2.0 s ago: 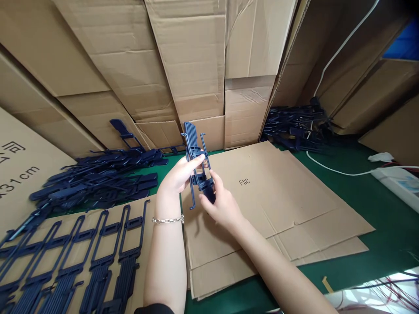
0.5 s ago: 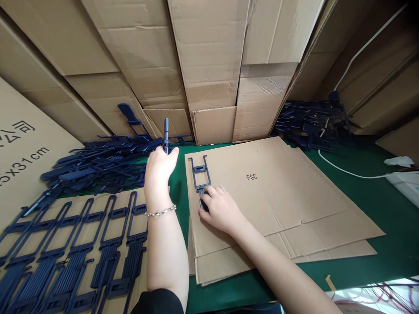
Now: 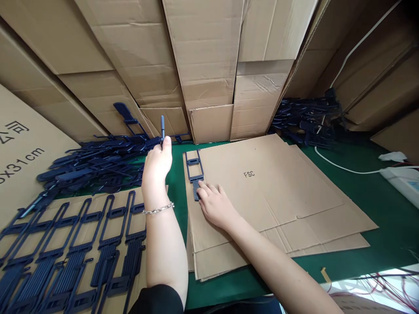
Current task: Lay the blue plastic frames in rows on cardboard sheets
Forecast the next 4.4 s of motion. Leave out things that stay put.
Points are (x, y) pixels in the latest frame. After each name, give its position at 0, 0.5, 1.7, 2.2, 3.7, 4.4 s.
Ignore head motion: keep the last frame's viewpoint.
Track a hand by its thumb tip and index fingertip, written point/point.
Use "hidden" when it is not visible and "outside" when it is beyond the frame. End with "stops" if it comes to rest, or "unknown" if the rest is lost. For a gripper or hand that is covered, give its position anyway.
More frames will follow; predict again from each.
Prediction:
long blue plastic frame: (163, 144) (165, 149) (199, 199) (226, 187) (206, 224) (203, 212)
left hand: (169, 136)/(171, 152) (166, 131)/(173, 148) (231, 176)/(228, 183) (144, 126)/(151, 121) (157, 122)/(164, 129) (169, 128)/(176, 129)
right hand: (201, 199)/(196, 192) (201, 198)/(197, 185) (227, 179)/(224, 176) (239, 211)/(239, 208) (206, 243)/(212, 231) (196, 221)/(206, 211)

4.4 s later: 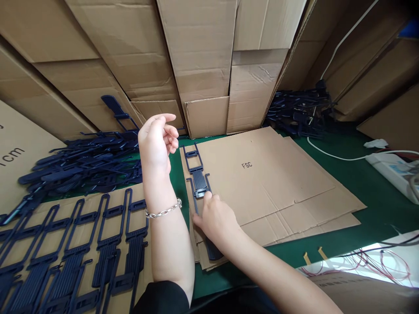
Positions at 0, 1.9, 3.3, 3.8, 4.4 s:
long blue plastic frame: hidden hidden hidden (151, 133) (117, 120)
left hand: (167, 117)/(175, 119) (142, 148)/(144, 150) (153, 135)/(158, 134) (144, 132)/(146, 130) (106, 115)/(114, 112)
right hand: (197, 214)/(207, 203) (193, 233)/(196, 205) unknown

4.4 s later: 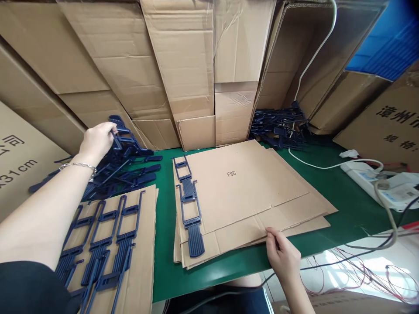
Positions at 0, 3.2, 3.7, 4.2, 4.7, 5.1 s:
short blue plastic frame: hidden (147, 156) (209, 184) (259, 189) (231, 160) (235, 170)
long blue plastic frame: hidden hidden (195, 175) (238, 180) (213, 161) (212, 165)
short blue plastic frame: hidden hidden (197, 154) (238, 160) (206, 143) (211, 152)
long blue plastic frame: (120, 137) (63, 123) (149, 126) (196, 147) (151, 144) (150, 133)
left hand: (113, 133)/(119, 131) (95, 133)/(79, 132) (172, 136)/(164, 133) (215, 153)/(205, 155) (179, 143)/(167, 148) (180, 138)/(167, 140)
right hand: (270, 233)/(265, 230) (270, 235)/(266, 231) (257, 228)/(255, 220) (248, 200)/(271, 178) (224, 176)/(246, 150) (227, 177)/(233, 160)

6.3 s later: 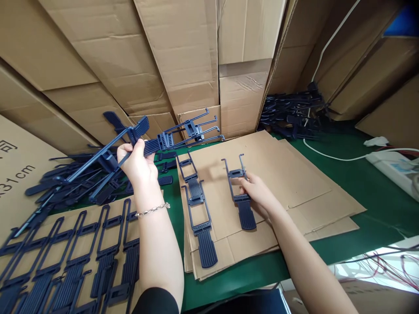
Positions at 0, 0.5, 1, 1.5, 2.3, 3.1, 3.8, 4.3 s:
short blue plastic frame: (239, 189) (237, 193) (213, 175) (206, 172) (200, 171) stops
long blue plastic frame: (191, 134) (178, 134) (164, 127) (167, 126) (208, 148) (245, 162) (262, 189) (260, 190)
short blue plastic frame: (181, 131) (170, 131) (154, 126) (159, 126) (201, 141) (234, 155) (166, 134) (143, 134)
long blue plastic frame: (113, 155) (102, 161) (91, 168) (101, 167) (141, 149) (141, 155) (130, 155) (112, 159)
left hand: (142, 142)/(130, 150) (133, 143)/(123, 158) (119, 151)/(113, 166) (129, 150)/(121, 160) (169, 145)/(157, 151) (174, 143)/(184, 147) (165, 142)/(171, 143) (139, 140)/(149, 138)
right hand: (239, 179)/(235, 179) (229, 189)/(228, 172) (206, 170)/(204, 159) (199, 168)/(197, 158) (192, 150)/(193, 139) (242, 160)/(237, 151) (250, 170)/(253, 162) (270, 177)/(271, 170)

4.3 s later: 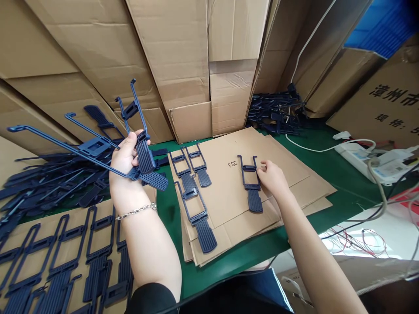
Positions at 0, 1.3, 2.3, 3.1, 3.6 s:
long blue plastic frame: (251, 181) (262, 178) (265, 179) (220, 203) (213, 202)
short blue plastic frame: (136, 126) (151, 127) (153, 128) stops
long blue plastic frame: (103, 153) (119, 149) (123, 148) stops
left hand: (132, 133)/(143, 131) (150, 133)/(156, 134) (152, 133)/(159, 134) stops
right hand: (259, 168)/(260, 162) (207, 182)/(203, 170) (241, 178)/(245, 162) (220, 211)/(225, 192) (213, 211)/(220, 192)

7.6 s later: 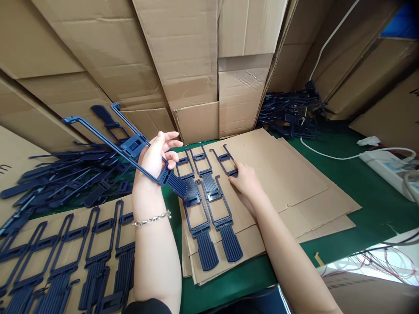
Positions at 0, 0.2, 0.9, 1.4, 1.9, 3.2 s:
short blue plastic frame: (228, 166) (225, 164) stops
long blue plastic frame: (137, 152) (138, 152) (144, 151) (159, 151) (188, 160) (248, 208)
left hand: (163, 128)/(177, 135) (164, 127)/(178, 135) (171, 128)/(184, 136) (182, 130)/(192, 140) (207, 135)/(223, 149) (195, 161)/(194, 160)
right hand: (232, 176)/(234, 161) (230, 174)/(231, 160) (224, 171)/(226, 158) (221, 166)/(221, 156) (190, 197)/(201, 156) (248, 223)/(258, 208)

